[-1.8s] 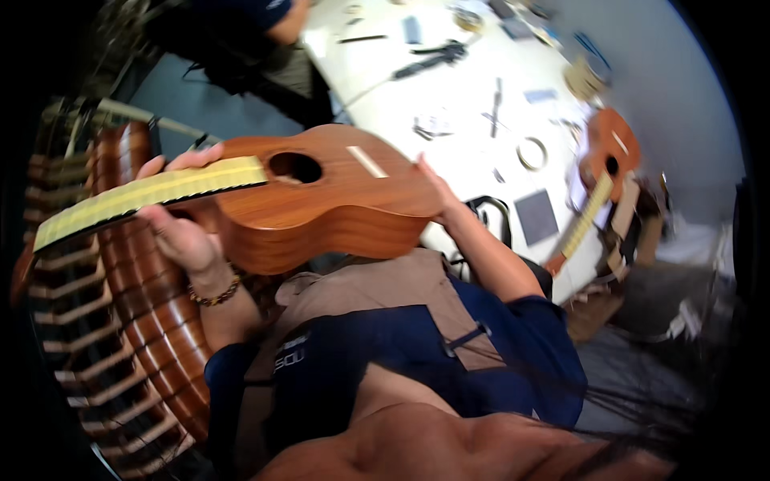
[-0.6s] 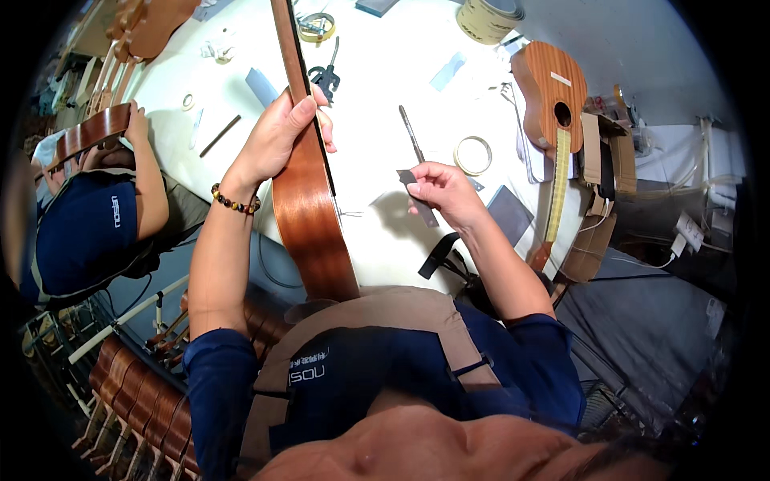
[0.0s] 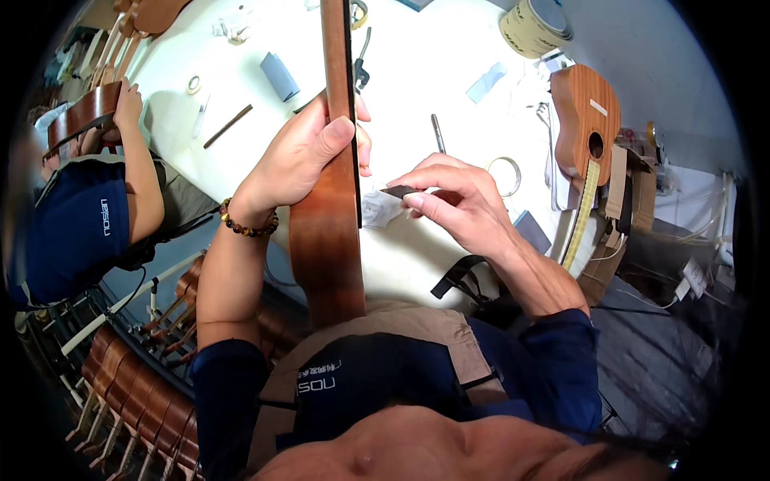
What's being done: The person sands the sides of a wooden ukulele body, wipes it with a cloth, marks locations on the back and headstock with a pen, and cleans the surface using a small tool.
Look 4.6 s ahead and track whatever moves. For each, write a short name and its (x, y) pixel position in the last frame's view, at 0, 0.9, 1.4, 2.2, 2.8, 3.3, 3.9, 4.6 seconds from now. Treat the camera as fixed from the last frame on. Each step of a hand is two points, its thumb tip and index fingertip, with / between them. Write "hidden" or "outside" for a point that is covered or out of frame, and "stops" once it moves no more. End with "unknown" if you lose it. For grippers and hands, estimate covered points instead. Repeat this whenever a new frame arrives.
small flat metal scraper blade: (403, 192) (381, 192) (379, 192) (381, 192) (382, 192) (381, 192) (379, 191) (386, 190)
left hand: (344, 119)/(368, 117) (363, 118)/(379, 118) (368, 121)/(378, 117) (371, 116)/(383, 116) stops
right hand: (410, 202)/(395, 188) (414, 207)/(387, 191) (411, 204)/(397, 194) (424, 214)/(401, 195) (430, 212)/(404, 195) (429, 211)/(405, 195) (427, 210)/(404, 194) (410, 200)/(403, 191)

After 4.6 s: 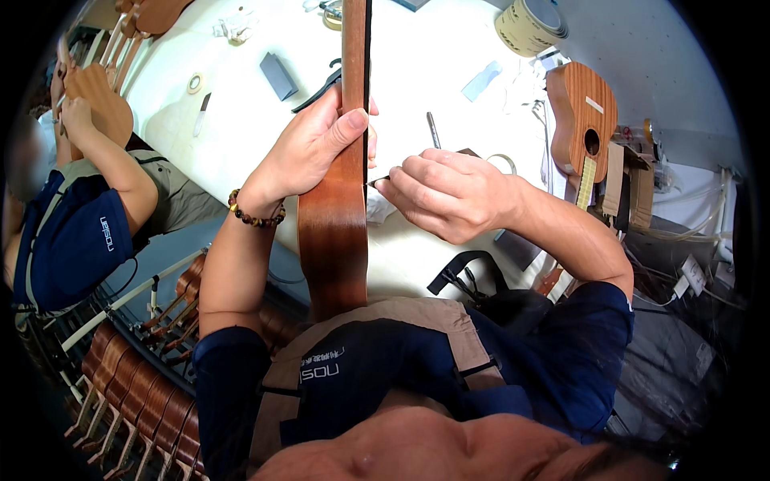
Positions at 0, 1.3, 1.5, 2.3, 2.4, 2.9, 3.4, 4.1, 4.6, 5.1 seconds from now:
glossy reddish-brown wooden ukulele: (333, 219) (323, 264) (342, 285) (305, 337) (301, 332) (296, 331) (306, 395) (320, 390) (336, 431) (341, 364)
small flat metal scraper blade: (379, 182) (477, 224) (477, 224) (477, 224) (477, 224) (477, 224) (477, 224) (477, 224) (477, 224) (428, 218)
small crumpled white cloth: (379, 207) (403, 190) (359, 254) (397, 219) stops
left hand: (361, 108)/(376, 112) (334, 167)/(345, 145) (361, 185)/(358, 156) (175, 319)/(186, 294) (156, 346)/(172, 323) (204, 334)/(221, 324) (226, 360)/(247, 351) (237, 372)/(261, 363) (249, 371)/(278, 365) (265, 358)/(299, 354)
right hand: (404, 193)/(397, 183) (399, 195)/(392, 184) (375, 261)/(375, 249) (413, 225)/(406, 181) (426, 243)/(416, 199) (395, 368)/(391, 318) (397, 442)/(376, 427) (392, 436)/(373, 439) (398, 451)/(358, 449) (420, 207)/(430, 200)

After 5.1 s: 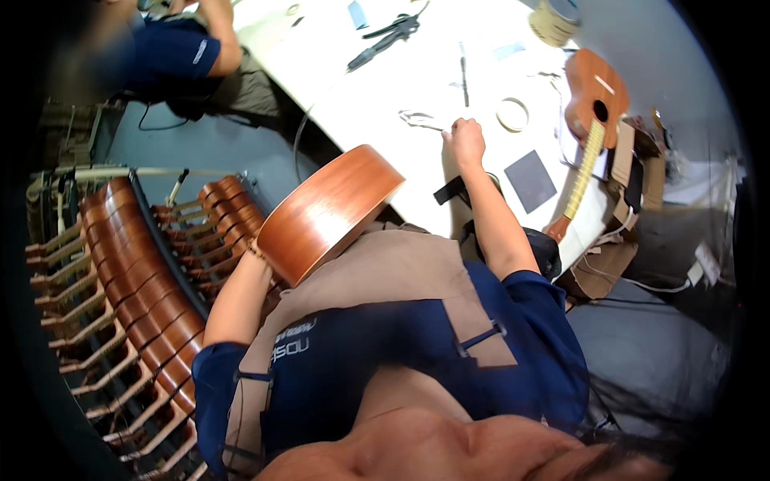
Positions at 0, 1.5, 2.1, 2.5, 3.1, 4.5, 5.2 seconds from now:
glossy reddish-brown wooden ukulele: (328, 216) (311, 193) (310, 194) (310, 193) (308, 193) (296, 170) (305, 178)
small flat metal scraper blade: (448, 136) (364, 228) (362, 237) (370, 238) (372, 234) (482, 135) (482, 135)
small crumpled white cloth: (419, 119) (419, 119) (419, 119) (419, 119) (419, 119) (381, 141) (360, 118)
left hand: (264, 176)/(296, 185) (282, 175)/(318, 187) (285, 174)/(322, 186) (285, 174)/(323, 185) (285, 172)/(323, 182) (277, 169)/(313, 175) (266, 168)/(303, 167)
right hand: (443, 135)/(453, 131) (377, 251)/(360, 232) (367, 251)/(345, 243) (367, 256)/(349, 244) (373, 253)/(350, 243) (369, 136)/(362, 123) (372, 124)/(364, 108)

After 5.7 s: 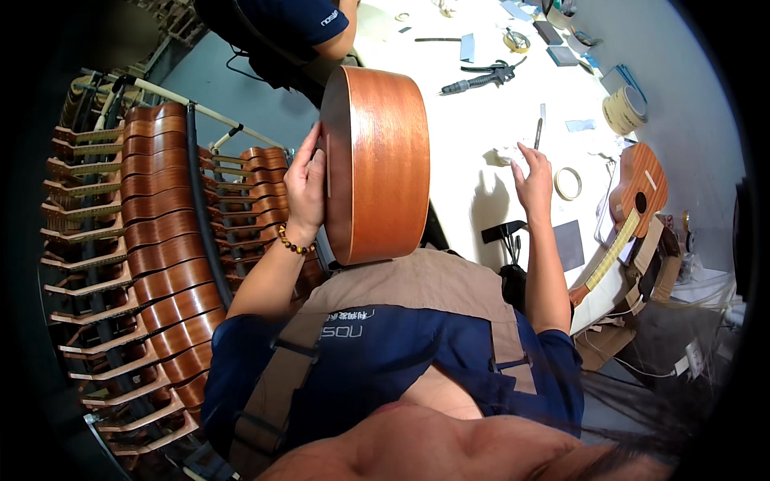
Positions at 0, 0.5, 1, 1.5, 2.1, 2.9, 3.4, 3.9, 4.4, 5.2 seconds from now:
glossy reddish-brown wooden ukulele: (371, 165) (333, 150) (284, 152) (278, 156) (284, 185) (431, 143) (430, 130) (433, 146) (437, 154) (432, 155)
small flat metal scraper blade: (538, 193) (538, 193) (538, 193) (538, 193) (538, 193) (528, 178) (529, 174) (517, 249) (513, 266) (506, 265)
left hand: (320, 152)/(318, 127) (316, 185)/(265, 142) (244, 166)/(213, 134) (278, 205)/(182, 175) (245, 206)/(198, 172) (434, 86)/(441, 58) (432, 78)/(442, 48) (439, 91)/(451, 54) (438, 99)/(453, 54) (440, 102)/(455, 61)
right hand: (515, 165)/(519, 147) (387, 225)/(423, 124) (387, 215)/(420, 154) (387, 221)/(431, 159) (385, 236)/(427, 179) (521, 182)/(526, 178) (521, 181)/(519, 178) (504, 240)/(489, 224) (481, 277)/(483, 260) (480, 275)/(477, 262)

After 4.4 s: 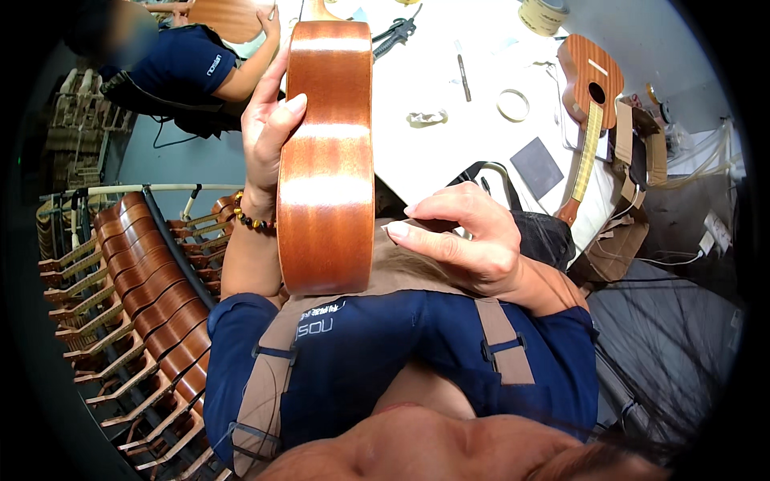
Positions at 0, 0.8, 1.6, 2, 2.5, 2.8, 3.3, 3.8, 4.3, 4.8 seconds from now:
glossy reddish-brown wooden ukulele: (327, 144) (327, 147) (331, 144) (328, 144) (327, 145) (326, 147) (327, 146) (331, 139) (309, 117) (304, 114)
small flat metal scraper blade: (427, 224) (422, 225) (421, 226) (418, 228) (413, 229) (414, 227) (415, 229) (417, 214) (449, 130) (462, 123)
small crumpled white cloth: (426, 118) (426, 118) (426, 118) (426, 118) (426, 118) (426, 118) (426, 118) (426, 118) (426, 118) (402, 128)
left hand: (296, 97)/(303, 46) (304, 97)/(312, 49) (304, 97)/(316, 49) (303, 99)/(314, 51) (300, 101)/(308, 53) (299, 99)/(308, 51) (301, 99)/(310, 53) (308, 93)/(318, 52) (279, 78)/(285, 50) (267, 77)/(265, 49)
right hand: (416, 244)/(399, 228) (416, 242)/(397, 233) (405, 254)/(390, 234) (405, 254)/(390, 233) (405, 255)/(388, 234) (406, 253)/(388, 234) (406, 256)/(387, 234) (408, 243)/(391, 219) (444, 136)/(438, 125) (392, 144)/(388, 131)

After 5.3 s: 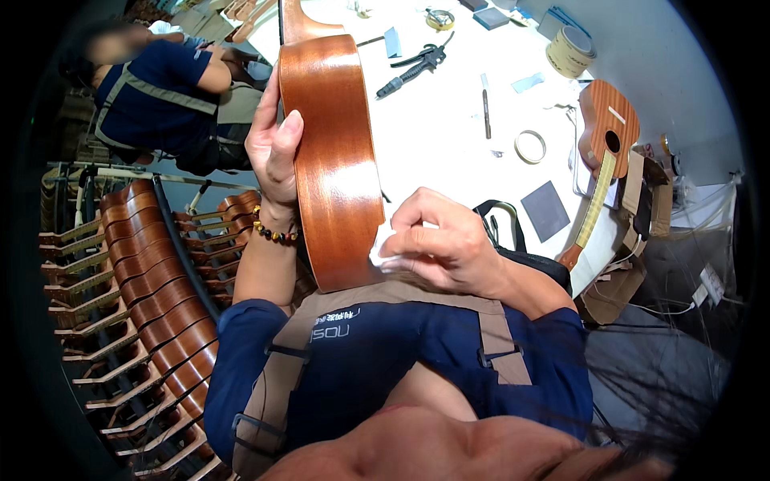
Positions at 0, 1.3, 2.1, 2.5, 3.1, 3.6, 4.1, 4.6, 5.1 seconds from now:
glossy reddish-brown wooden ukulele: (333, 150) (288, 212) (302, 217) (308, 207) (314, 207) (295, 239) (275, 257) (276, 269) (279, 338)
small crumpled white cloth: (385, 248) hidden hidden hidden (401, 123) stops
left hand: (293, 118)/(293, 68) (157, 255)/(170, 210) (181, 243)/(195, 211) (223, 216)/(240, 197) (294, 195)/(310, 188) (183, 228)/(191, 230) (163, 271)/(172, 270) (174, 300)/(178, 300) (202, 377)/(203, 381)
right hand: (389, 260)/(387, 247) (436, 185)/(411, 154) (442, 198)/(423, 155) (410, 230)/(410, 160) (370, 315)/(369, 190) (391, 255)/(398, 186) (385, 252)/(387, 184) (376, 241)/(367, 188) (354, 286)/(334, 257)

